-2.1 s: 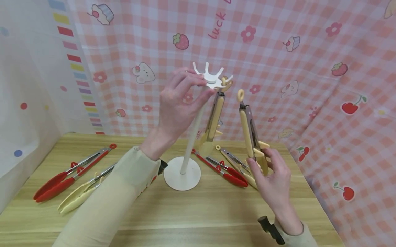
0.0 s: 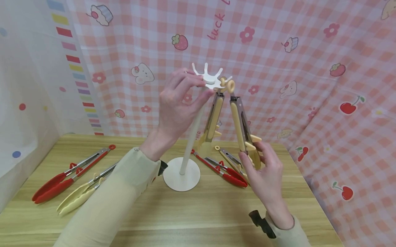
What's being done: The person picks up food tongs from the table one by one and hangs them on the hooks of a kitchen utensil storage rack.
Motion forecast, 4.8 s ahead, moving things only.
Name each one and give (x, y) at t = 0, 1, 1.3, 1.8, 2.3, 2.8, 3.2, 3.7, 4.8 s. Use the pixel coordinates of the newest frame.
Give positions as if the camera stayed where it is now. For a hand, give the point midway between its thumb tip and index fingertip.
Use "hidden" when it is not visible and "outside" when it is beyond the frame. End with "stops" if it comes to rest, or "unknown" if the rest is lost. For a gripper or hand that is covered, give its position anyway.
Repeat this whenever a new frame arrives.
yellow silicone-tipped tongs: (243, 130) (238, 131) (237, 132) (233, 134) (226, 134) (224, 134) (221, 133) (218, 131) (213, 129)
right hand: (241, 146) (238, 146) (236, 147) (230, 150) (223, 153) (219, 152) (216, 150) (212, 149) (205, 146)

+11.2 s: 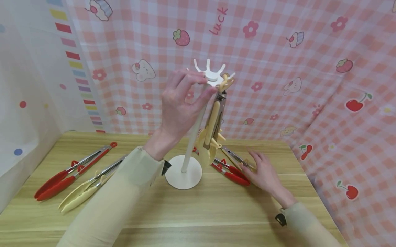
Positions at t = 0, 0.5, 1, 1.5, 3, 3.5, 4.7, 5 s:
yellow silicone-tipped tongs: (244, 165) (244, 166) (244, 166) (244, 166) (244, 166) (245, 165) (246, 156) (249, 150)
white utensil rack with rotating hooks: (196, 127) (196, 127) (196, 127) (196, 127) (196, 127) (196, 128) (192, 142) (194, 138)
left hand: (209, 87) (209, 87) (210, 87) (210, 87) (210, 87) (210, 87) (218, 86) (216, 86)
right hand: (242, 157) (244, 160) (244, 163) (244, 166) (246, 168) (247, 167) (249, 160) (252, 156)

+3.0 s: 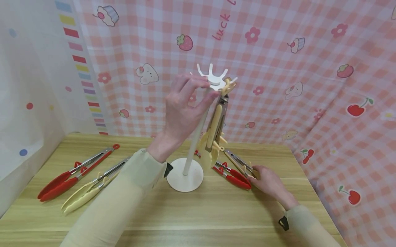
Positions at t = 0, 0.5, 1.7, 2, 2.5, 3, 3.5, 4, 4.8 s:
yellow silicone-tipped tongs: (246, 169) (246, 168) (248, 159) (251, 153) (255, 145) (261, 136) (264, 132) (260, 131) (254, 135)
white utensil rack with rotating hooks: (199, 130) (198, 130) (194, 144) (196, 140) (202, 128) stops
left hand: (212, 90) (212, 91) (220, 89) (218, 90) (212, 86) (205, 75) (207, 76) (207, 81) (206, 82)
right hand: (247, 171) (248, 170) (250, 163) (253, 159) (257, 156) (261, 151) (262, 149) (260, 151) (254, 156)

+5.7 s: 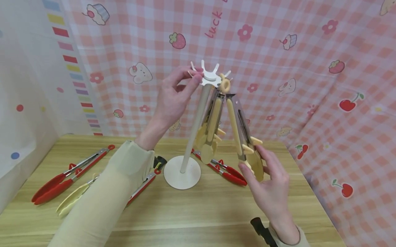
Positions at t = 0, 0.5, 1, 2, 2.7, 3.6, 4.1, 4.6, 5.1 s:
yellow silicone-tipped tongs: (241, 132) (239, 133) (235, 133) (225, 135) (217, 133) (213, 131) stops
right hand: (244, 154) (242, 154) (239, 155) (225, 159) (212, 154) (208, 151) (208, 147) stops

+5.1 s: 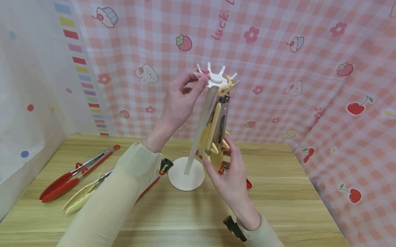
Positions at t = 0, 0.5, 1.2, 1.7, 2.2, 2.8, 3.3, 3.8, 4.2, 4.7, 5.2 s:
left hand: (205, 82) (206, 82) (206, 82) (206, 82) (206, 82) (206, 82) (204, 73) (207, 76) (209, 74) (206, 77) (205, 77)
right hand: (212, 147) (210, 146) (210, 147) (210, 147) (210, 147) (212, 148) (219, 151) (223, 152) (227, 151) (231, 151) (227, 152)

